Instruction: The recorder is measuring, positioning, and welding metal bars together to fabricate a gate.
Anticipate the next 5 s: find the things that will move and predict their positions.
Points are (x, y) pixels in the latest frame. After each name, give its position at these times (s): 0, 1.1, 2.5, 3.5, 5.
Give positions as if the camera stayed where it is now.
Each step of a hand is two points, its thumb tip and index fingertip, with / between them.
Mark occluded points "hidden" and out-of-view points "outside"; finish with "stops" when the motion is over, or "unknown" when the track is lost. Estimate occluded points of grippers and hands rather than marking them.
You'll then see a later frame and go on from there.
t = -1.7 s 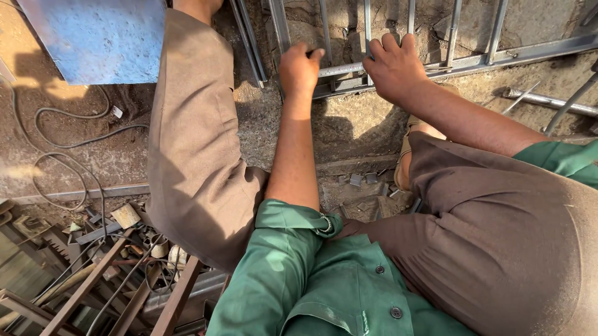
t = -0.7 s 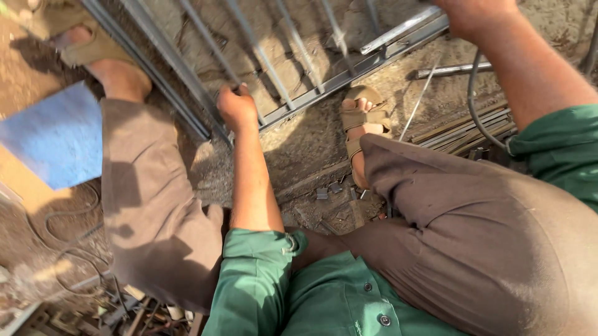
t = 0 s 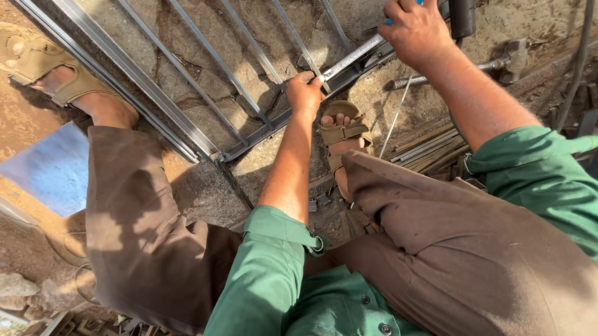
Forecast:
white and blue tape measure: (402, 11) (375, 2) stops
black welding electrode holder: (462, 13) outside (398, 141) (380, 142) (393, 133)
left hand: (320, 78)/(314, 75) (284, 81)/(293, 48) (290, 68)/(289, 64) (289, 71)/(293, 53) (299, 67)/(298, 70)
right hand: (400, 35)/(384, 31) (453, 18)/outside (412, 169)/(414, 136) (404, 173)/(400, 142) (417, 164)/(416, 129)

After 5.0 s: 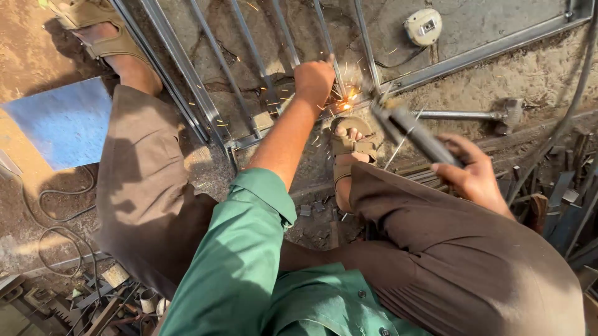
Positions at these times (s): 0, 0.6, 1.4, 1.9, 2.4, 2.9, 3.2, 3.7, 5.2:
black welding electrode holder: (418, 135) (486, 29) (486, 29) (475, 17) (426, 81) (393, 59) (396, 56) (402, 65) (358, 126)
long welding rod: (403, 141) (403, 141) (347, 79) (287, 48) (286, 44) (343, 55) (356, 56) (367, 73) (301, 70)
left hand: (326, 67)/(323, 71) (303, 95)/(297, 84) (359, 91)/(360, 94) (296, 65)/(290, 74) (310, 54)/(305, 65) (366, 63)/(362, 60) (370, 67)/(360, 74) (371, 69)/(365, 67) (311, 69)/(304, 65)
right hand: (432, 167)/(434, 137) (436, 84)/(448, 70) (399, 55)/(411, 43) (451, 36)/(500, 4) (418, 154)/(441, 101) (395, 120)/(421, 70) (402, 104)/(418, 56) (386, 109)/(425, 49) (364, 153)/(375, 119)

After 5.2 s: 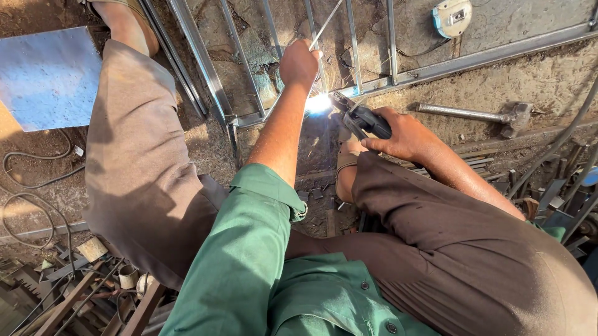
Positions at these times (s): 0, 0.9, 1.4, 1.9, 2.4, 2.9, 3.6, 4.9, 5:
black welding electrode holder: (364, 118) (370, 119) (369, 119) (353, 128) (341, 127) (338, 129) (339, 128) (337, 130) (338, 124)
long welding rod: (306, 52) (304, 53) (278, 51) (282, 56) (289, 59) (292, 60) (291, 58) (278, 42) (277, 40)
left hand: (319, 53)/(311, 48) (313, 57)/(304, 53) (283, 48)/(273, 50) (289, 60)/(280, 66) (298, 60)/(290, 67) (302, 61)/(294, 67) (303, 61)/(295, 61) (291, 42)/(283, 46) (288, 34)/(281, 36)
right hand: (366, 145)/(379, 113) (370, 137)/(378, 115) (370, 135)/(379, 115) (365, 145)/(373, 118) (354, 147)/(363, 117) (346, 150)/(356, 115) (349, 143)/(356, 117) (349, 158)/(361, 118) (352, 161)/(359, 115)

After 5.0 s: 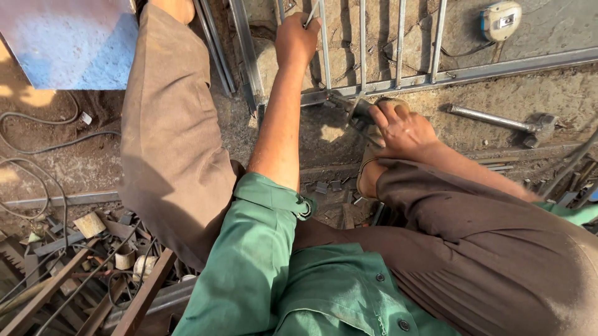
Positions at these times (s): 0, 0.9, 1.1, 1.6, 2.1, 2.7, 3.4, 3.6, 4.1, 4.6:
black welding electrode holder: (363, 113) (414, 78) (430, 64) (453, 74) (460, 71) (458, 68) (453, 62) (452, 67) (585, 118) (590, 127)
long welding rod: (306, 25) outside (307, 2) outside (316, 14) (309, 5) (300, 1) (306, 8) (362, 47) (400, 72)
left hand: (320, 21)/(310, 22) outside outside outside (372, 25)/(345, 19) (369, 17)/(345, 12) (366, 18)/(348, 9) (361, 18)/(344, 9) (281, 15)/(270, 24) (302, 31)/(292, 34)
right hand: (368, 153)/(379, 109) (419, 95)/(413, 56) (425, 116)/(443, 54) (450, 133)/(440, 82) (440, 125)/(450, 85) (444, 107)/(451, 72) (441, 106)/(449, 65) (438, 111)/(459, 62) (557, 171)/outside (570, 183)/outside

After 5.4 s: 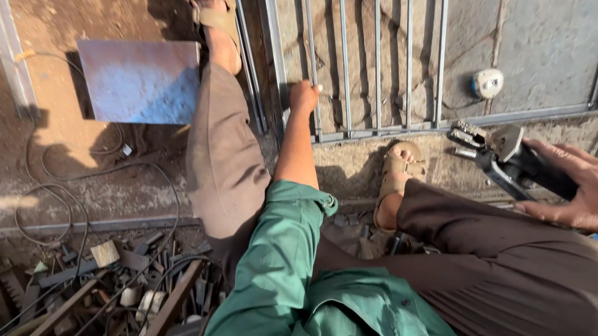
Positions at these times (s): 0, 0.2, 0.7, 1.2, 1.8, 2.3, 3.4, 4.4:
black welding electrode holder: (516, 161) (507, 161) (492, 159) (500, 154) (490, 154) (486, 141) (498, 123) (505, 102)
long welding rod: (385, 134) (379, 131) (374, 137) (378, 130) (376, 135) (378, 131) (382, 121) (374, 85)
left hand: (322, 87)/(312, 90) (320, 86)/(310, 89) (319, 88)/(311, 88) (320, 88)/(311, 92) (321, 92)/(311, 92) (321, 96)/(311, 95) (321, 94)/(311, 92) (295, 37)/(284, 48)
right hand: (516, 210)/(526, 142) (510, 210)/(518, 142) (500, 202)/(502, 141) (509, 187)/(512, 134) (495, 189)/(498, 135) (496, 172)/(494, 124) (504, 132)/(495, 108) (502, 146)/(516, 76)

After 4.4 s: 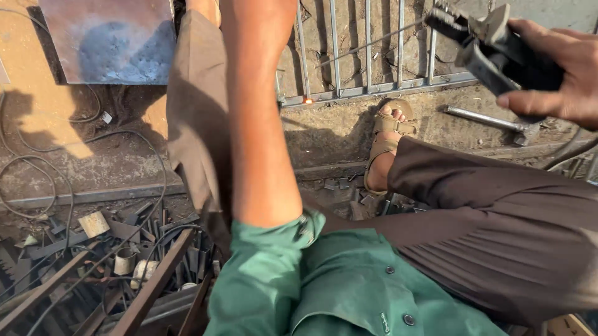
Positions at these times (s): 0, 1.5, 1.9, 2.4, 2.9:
black welding electrode holder: (505, 58) (497, 82) (494, 83) (499, 81) (507, 77)
long welding rod: (369, 44) (379, 73) (378, 74) (380, 72) (390, 68)
left hand: outside (278, 45)/(259, 10) (279, 49)/(256, 19) (281, 49)/(258, 20) (282, 52)/(260, 13)
right hand: (499, 105)/(517, 28) (497, 138)/(514, 57) (498, 137)/(512, 57) (500, 131)/(518, 54) (504, 121)/(529, 49)

